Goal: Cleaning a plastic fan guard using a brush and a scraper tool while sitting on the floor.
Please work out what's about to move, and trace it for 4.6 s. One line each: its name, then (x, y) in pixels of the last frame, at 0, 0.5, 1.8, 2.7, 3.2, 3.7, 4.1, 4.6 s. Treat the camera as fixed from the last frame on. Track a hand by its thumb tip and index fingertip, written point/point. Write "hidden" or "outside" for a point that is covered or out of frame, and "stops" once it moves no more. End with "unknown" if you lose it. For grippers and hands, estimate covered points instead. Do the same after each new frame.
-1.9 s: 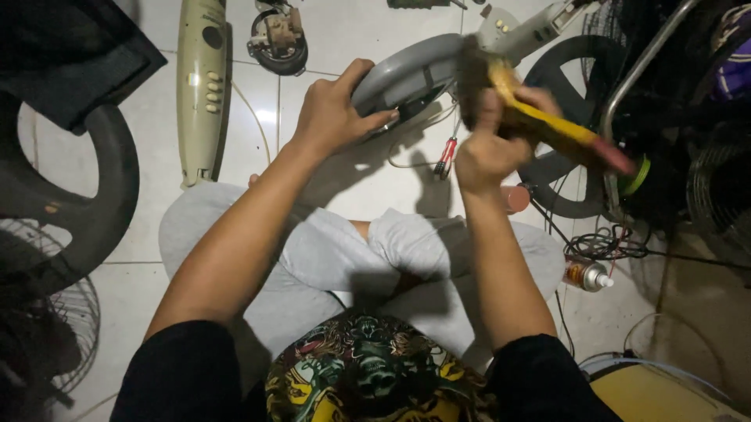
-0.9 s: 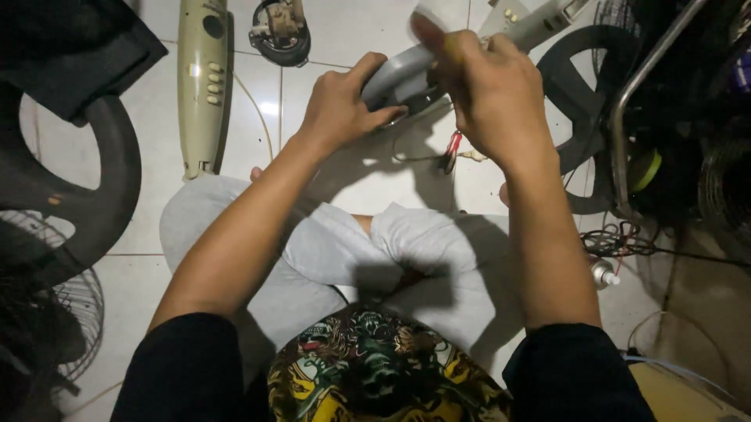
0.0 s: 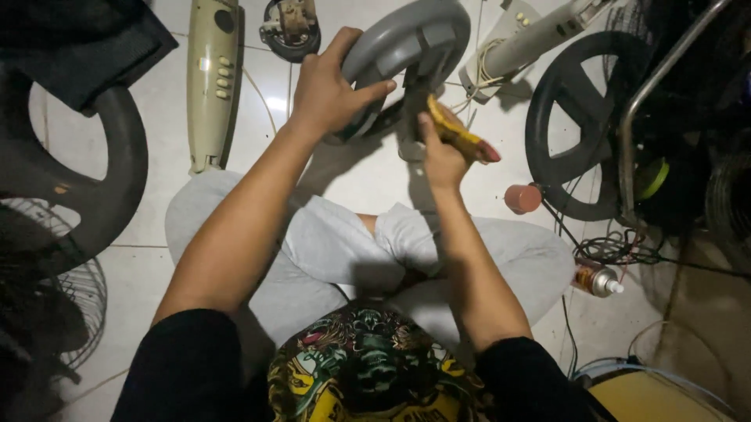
grey round plastic fan base: (399, 64) (392, 65) (387, 58) (403, 59) (424, 73) (396, 39) (386, 38) (391, 42)
yellow paintbrush with red tip: (451, 127) (436, 108) (436, 89) (448, 86) (419, 59) (433, 75) (433, 87) (428, 116)
left hand: (389, 88)/(364, 41) (389, 77)/(360, 32) (379, 68)/(347, 27) (350, 31)/(322, 6) (368, 51)/(352, 41) (350, 45)/(320, 5) (361, 48)/(319, 11) (364, 60)/(332, 16)
right hand: (424, 119)/(435, 107) (421, 91)/(438, 75) (416, 76)/(434, 58) (429, 77)/(445, 56) (405, 59)/(417, 34) (406, 91)/(406, 66) (424, 89)/(425, 72) (425, 101)/(421, 86)

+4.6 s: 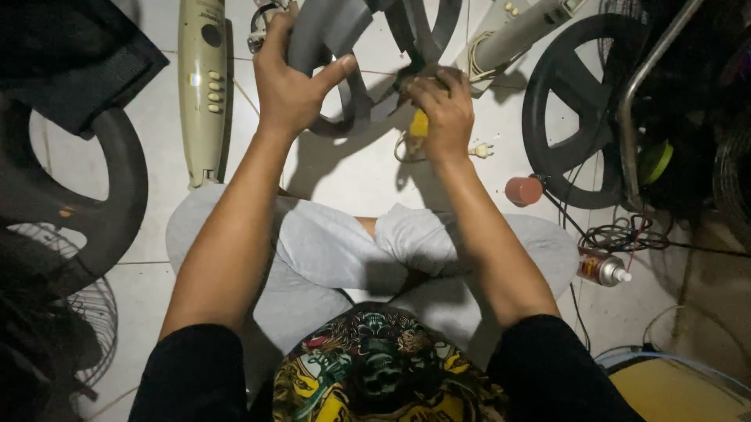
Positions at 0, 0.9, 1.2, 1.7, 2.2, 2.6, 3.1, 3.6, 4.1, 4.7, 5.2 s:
grey round plastic fan base: (373, 45) (366, 58) (363, 54) (375, 53) (370, 48) (382, 51) (373, 53) (393, 53) (386, 59) (374, 57) (408, 57)
yellow paintbrush with red tip: (420, 115) (418, 108) (418, 112) (374, 125) (381, 139) (379, 130) (382, 136) (412, 96) (481, 102) (435, 83) (527, 127)
left hand: (348, 64)/(313, 24) (347, 53)/(310, 22) (358, 58)/(324, 37) (379, 65)/(346, 50) (375, 60)/(344, 50) (383, 73)/(352, 64) (339, 48)/(337, 47) (364, 63)/(356, 34) (361, 59)/(353, 33) (365, 71)/(335, 30) (308, 41)/(298, 9)
right hand: (415, 100)/(411, 85) (407, 120)/(412, 115) (391, 121)/(399, 104) (363, 140)/(368, 128) (366, 147)/(372, 127) (389, 153)/(386, 133) (371, 142)/(376, 122) (378, 99)/(389, 82) (445, 82)/(464, 68) (416, 84)/(427, 73) (502, 106)/(520, 101)

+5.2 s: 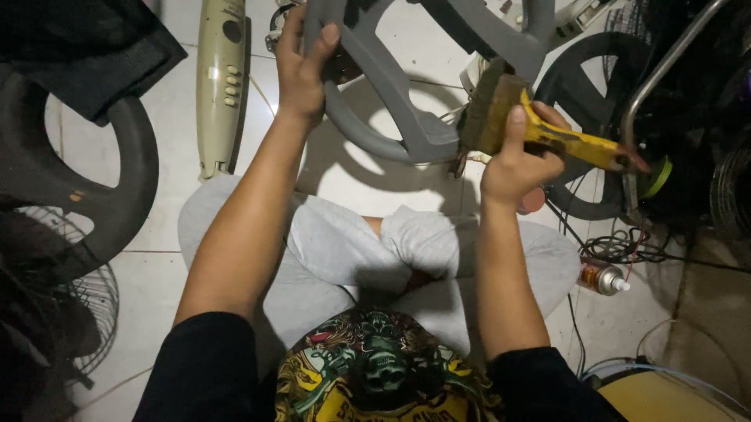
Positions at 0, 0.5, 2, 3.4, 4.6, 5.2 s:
grey round plastic fan base: (428, 59) (430, 62) (403, 54) (392, 73) (415, 114) (420, 105)
yellow paintbrush with red tip: (542, 131) (562, 141) (457, 107) (432, 120) (439, 55) (440, 47)
left hand: (333, 38)/(323, 8) (330, 37)/(328, 19) (349, 43)/(323, 11) (351, 38)/(337, 33) (369, 65)/(364, 67) (371, 60)/(365, 65)
right hand: (518, 111)/(536, 106) (542, 122)/(557, 114) (443, 127)/(445, 110) (442, 117)/(431, 90) (417, 66)/(418, 55) (419, 55)/(426, 44)

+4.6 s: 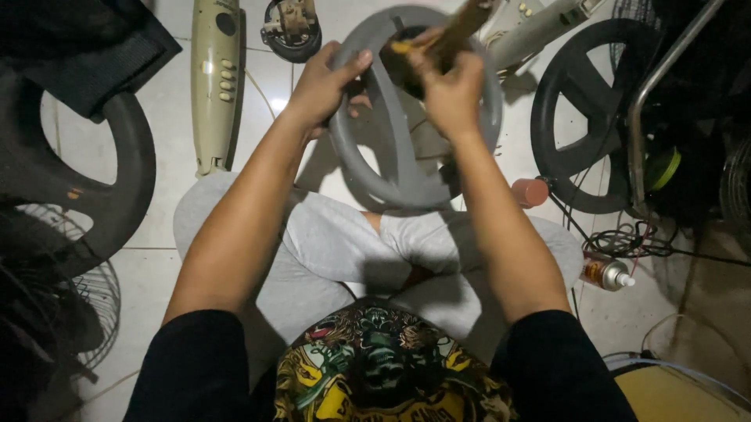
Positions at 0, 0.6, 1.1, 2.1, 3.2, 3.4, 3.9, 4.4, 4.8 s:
grey round plastic fan base: (413, 108) (418, 99) (397, 98) (395, 105) (384, 73) (389, 65) (396, 58) (395, 61) (384, 64)
yellow paintbrush with red tip: (437, 47) (437, 39) (444, 59) (458, 45) (492, 107) (429, 142) (387, 136) (424, 132) (424, 147)
left hand: (365, 59)/(360, 61) (367, 53)/(361, 59) (375, 63)/(357, 59) (387, 87)/(359, 68) (355, 31)/(338, 33) (364, 42)/(346, 36) (385, 68)/(364, 68) (381, 66)/(360, 69) (352, 49)/(347, 57)
right hand: (414, 59)/(415, 48) (416, 47)/(423, 36) (452, 44)/(436, 47) (432, 49)/(445, 37) (472, 122)/(478, 107) (405, 153)/(410, 138) (378, 147)/(385, 131) (413, 148)/(427, 141) (419, 156)/(420, 142)

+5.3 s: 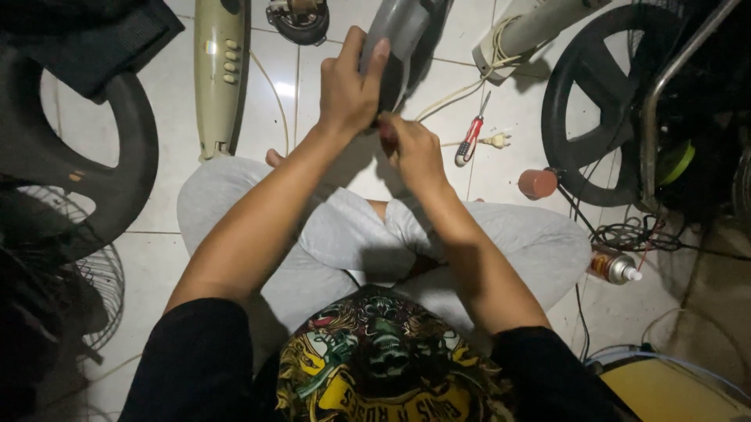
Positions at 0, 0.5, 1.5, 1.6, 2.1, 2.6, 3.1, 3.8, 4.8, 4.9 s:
grey round plastic fan base: (402, 41) (406, 41) (411, 46) (412, 47) (399, 46) (404, 44) (411, 38) (392, 46) stops
yellow paintbrush with red tip: (387, 132) (396, 106) (441, 125) (434, 128) (386, 125) (388, 118) (401, 111) (481, 64) (475, 82) (480, 89)
left hand: (382, 47)/(373, 58) (386, 56)/(374, 60) (383, 52)/(373, 55) (383, 51)/(375, 54) (374, 44)/(364, 55) (376, 47)/(366, 59) (381, 49)/(360, 56) (354, 72)/outside (382, 67)/(355, 7) (376, 63)/outside
right hand: (388, 141)/(383, 115) (387, 122)/(395, 105) (436, 146)/(439, 127) (428, 145)/(434, 129) (397, 147)/(381, 118) (392, 139)/(383, 112) (385, 123)/(386, 110) (460, 73)/(471, 54) (453, 90)/(459, 72) (460, 98)/(468, 80)

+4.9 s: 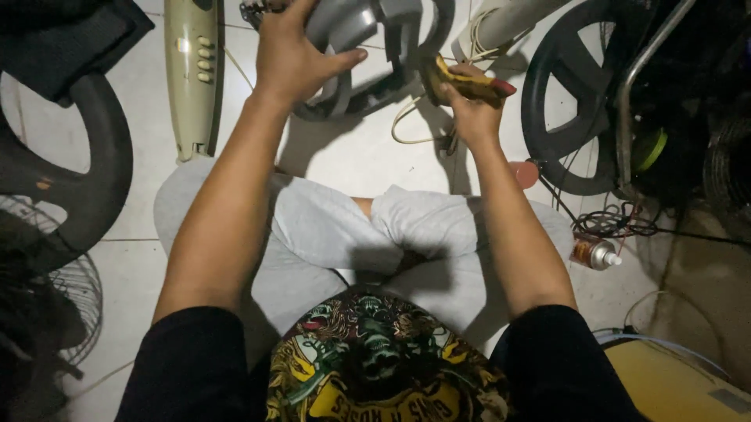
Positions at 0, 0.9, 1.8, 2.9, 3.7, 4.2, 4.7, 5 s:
grey round plastic fan base: (370, 41) (384, 52) (384, 54) (387, 53) (379, 63) (368, 54) (395, 50) (409, 64)
yellow paintbrush with red tip: (464, 82) (446, 69) (474, 63) (485, 49) (469, 14) (520, 83) (486, 139) (482, 158)
left hand: (360, 57)/outside (363, 69)/outside (364, 71)/(343, 18) (369, 71)/(348, 18) (371, 79)/(348, 18) (356, 49)/(321, 5) (334, 28)/outside (335, 29)/(326, 8)
right hand: (445, 92)/(452, 73) (437, 73)/(440, 52) (441, 61)/(471, 56) (465, 61)/(478, 47) outside (507, 83)/(533, 57) (499, 167)/(500, 159) (461, 140)/(469, 131)

